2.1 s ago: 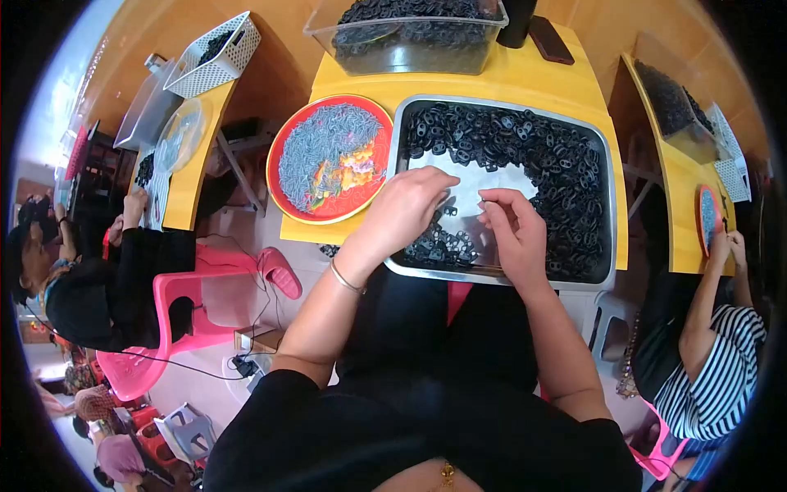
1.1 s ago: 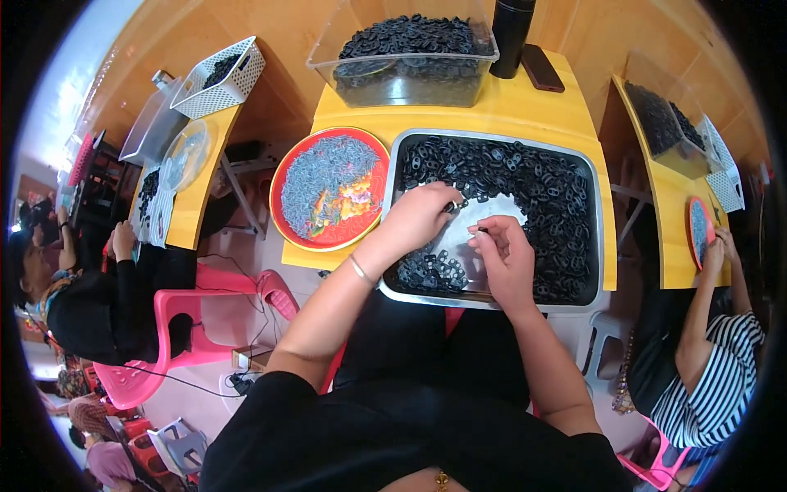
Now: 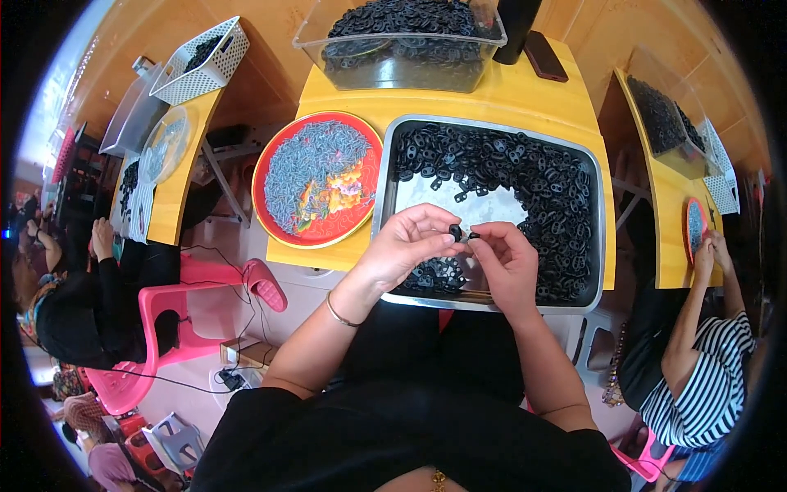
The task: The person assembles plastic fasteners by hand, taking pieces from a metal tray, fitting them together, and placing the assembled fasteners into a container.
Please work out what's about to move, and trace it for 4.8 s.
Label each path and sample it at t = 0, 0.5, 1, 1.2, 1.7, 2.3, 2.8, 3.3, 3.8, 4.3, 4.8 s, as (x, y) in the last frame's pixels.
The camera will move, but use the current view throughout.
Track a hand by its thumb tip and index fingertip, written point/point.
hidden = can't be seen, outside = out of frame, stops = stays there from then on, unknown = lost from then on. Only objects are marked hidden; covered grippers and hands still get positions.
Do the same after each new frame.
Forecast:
black oval plastic fastener shell: (455, 231) (463, 239) (457, 233) (458, 236) (461, 238) (461, 243) (462, 261) (461, 257) (463, 256) hidden hidden
left hand: (451, 232)/(458, 218) (455, 239)/(463, 228) (455, 242)/(459, 217) (458, 243)/(463, 222) (457, 245)/(466, 223) (456, 241)/(468, 222) (460, 252)/(465, 211) (457, 249)/(460, 208) (460, 250)/(463, 214) outside (341, 187)/(347, 179)
right hand: (476, 240)/(476, 227) (476, 240)/(477, 229) (475, 240)/(477, 232) (476, 239)/(480, 230) (473, 241)/(476, 232) (465, 249)/(472, 236) (461, 273)/(463, 248) (458, 267)/(461, 245) (460, 266)/(463, 242) (463, 250)/(468, 218) (466, 253)/(465, 232)

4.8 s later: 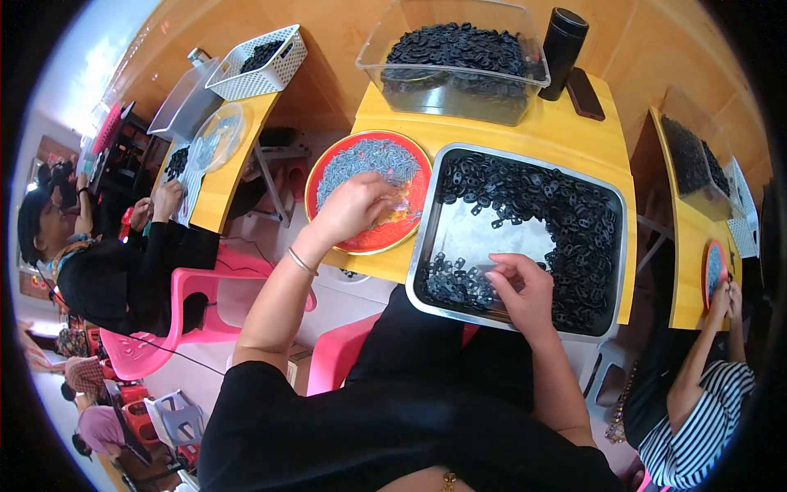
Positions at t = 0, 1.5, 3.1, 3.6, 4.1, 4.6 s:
small black plastic fastener insert: hidden (496, 225) (490, 259) stops
tiny metal springs: hidden (474, 231) (484, 258) stops
left hand: (391, 200)/(397, 193) (474, 232)/(475, 223) (486, 262)/(486, 237) (484, 251)/(488, 251) stops
right hand: (497, 273)/(498, 254) (504, 226)/(500, 220) (497, 266)/(496, 254) stops

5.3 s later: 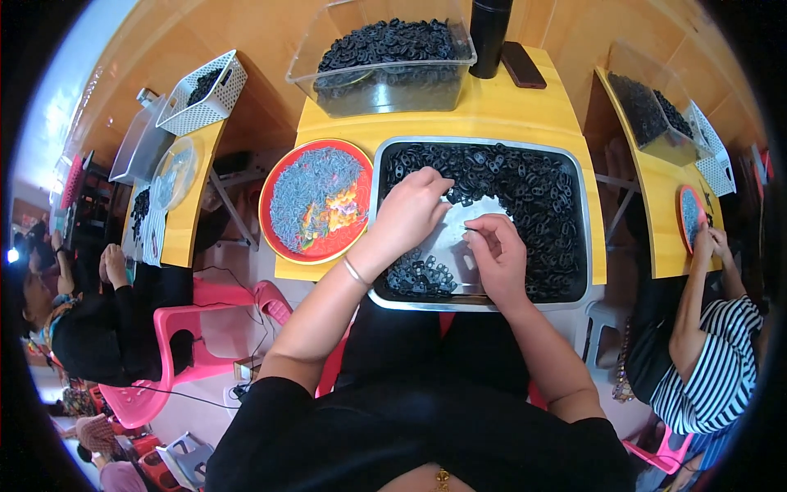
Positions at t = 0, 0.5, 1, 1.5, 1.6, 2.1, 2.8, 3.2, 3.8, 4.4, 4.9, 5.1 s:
small black plastic fastener insert: (470, 229) (471, 227) (468, 229) (461, 236) (463, 236) (456, 242) (453, 245) (453, 247) (454, 245) (451, 249) hidden hidden
black oval plastic fastener shell: hidden hidden (446, 214) (441, 237) (440, 240) (436, 239) (444, 246) (442, 244) (443, 246) (444, 249) (444, 250) (443, 259)
left hand: (449, 204)/(453, 182) (446, 196)/(445, 192) (440, 217)/(443, 208) (441, 239)/(438, 232) (439, 235)/(438, 231) (432, 241)/(437, 225) (438, 249)/(442, 236) (438, 251)/(436, 243) (439, 252)/(438, 235) (440, 255)/(440, 242) (438, 252)/(440, 239) (438, 254)/(439, 234)
right hand: (474, 233)/(472, 222) (476, 231)/(472, 217) (472, 232)/(467, 220) (468, 239)/(466, 227) (467, 240)/(465, 225) (461, 247)/(455, 233) (458, 248)/(456, 237) (457, 252)/(455, 239) (457, 249)/(456, 238) (456, 252)/(457, 243) (448, 261)/(449, 232) (445, 272)/(440, 240)

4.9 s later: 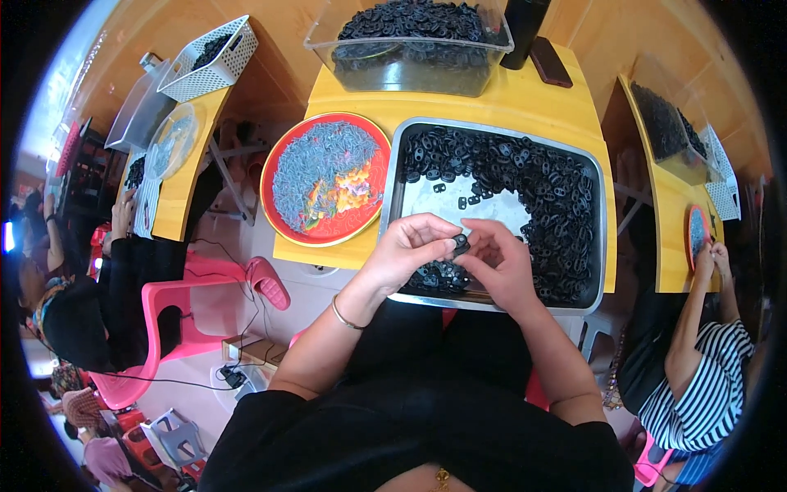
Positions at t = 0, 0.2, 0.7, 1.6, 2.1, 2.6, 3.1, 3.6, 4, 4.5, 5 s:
black oval plastic fastener shell: (460, 244) (458, 253) (462, 261) (463, 253) (462, 230) hidden hidden hidden hidden hidden hidden
tiny metal springs: hidden hidden hidden hidden hidden hidden hidden hidden hidden (358, 189) (459, 221)
left hand: (455, 244)/(457, 232) (454, 247)/(456, 225) (456, 257)/(460, 226) (456, 248)/(458, 222) (459, 226)/(459, 204) (399, 4)/outside (349, 197)/(355, 187) (365, 199)/(373, 190) (366, 193)/(377, 182) (357, 195)/(355, 190) (456, 223)/(458, 219)
right hand: (463, 256)/(468, 225) (459, 267)/(458, 233) (458, 271)/(462, 249) (463, 266)/(462, 238) (476, 247)/(481, 213) (475, 245)/(478, 216) (476, 246)/(481, 212) (477, 244)/(481, 212) (475, 245)/(480, 215) (477, 244)/(479, 216) (472, 246)/(472, 234)

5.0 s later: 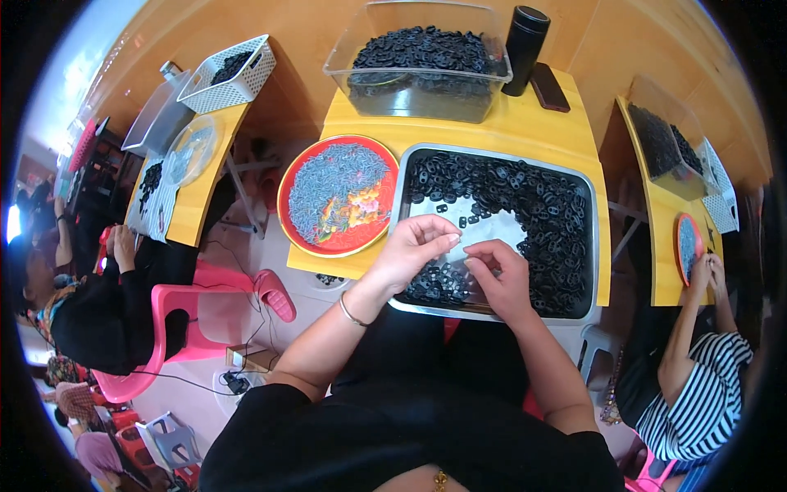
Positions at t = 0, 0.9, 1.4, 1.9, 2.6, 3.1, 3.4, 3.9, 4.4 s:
tiny metal springs: (460, 236) (467, 256) (466, 257) (467, 264) (462, 261) (465, 259) (463, 256) hidden hidden
left hand: (457, 237)/(459, 234) (464, 252)/(464, 250) (465, 254)/(459, 251) (466, 262)/(471, 257) (462, 263)/(463, 256) (464, 262)/(467, 254) (460, 257)/(460, 251) (379, 208)/(372, 205) (416, 227)/(419, 222)

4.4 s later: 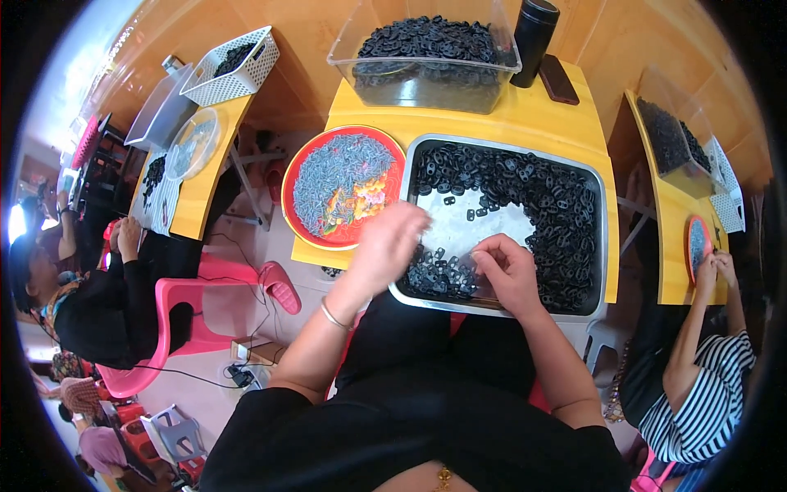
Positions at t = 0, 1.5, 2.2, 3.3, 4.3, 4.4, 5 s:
tiny metal springs: hidden (476, 242) (448, 219) (457, 224) (467, 240) stops
left hand: (422, 220)/(424, 215) (471, 241)/(474, 239) (446, 210)/(453, 226) (457, 221)/(459, 219) (466, 239)/(468, 238) stops
right hand: (480, 251)/(480, 250) (485, 248)/(486, 240) (501, 236)/(500, 223) (486, 239)/(484, 229) (486, 245)/(485, 232) stops

